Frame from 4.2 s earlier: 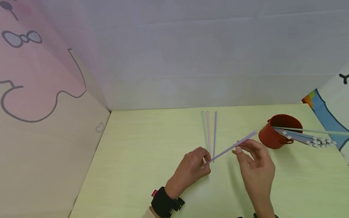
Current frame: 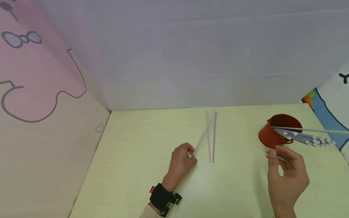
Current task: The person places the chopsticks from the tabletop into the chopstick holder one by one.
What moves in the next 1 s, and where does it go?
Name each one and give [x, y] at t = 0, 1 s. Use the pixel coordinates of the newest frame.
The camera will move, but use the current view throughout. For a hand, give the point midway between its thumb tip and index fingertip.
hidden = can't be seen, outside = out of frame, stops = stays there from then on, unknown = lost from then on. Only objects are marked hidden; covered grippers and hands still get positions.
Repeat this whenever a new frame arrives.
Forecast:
pale green chopstick: [203, 137] [231, 151]
left hand: [192, 155] [208, 162]
right hand: [274, 149] [238, 148]

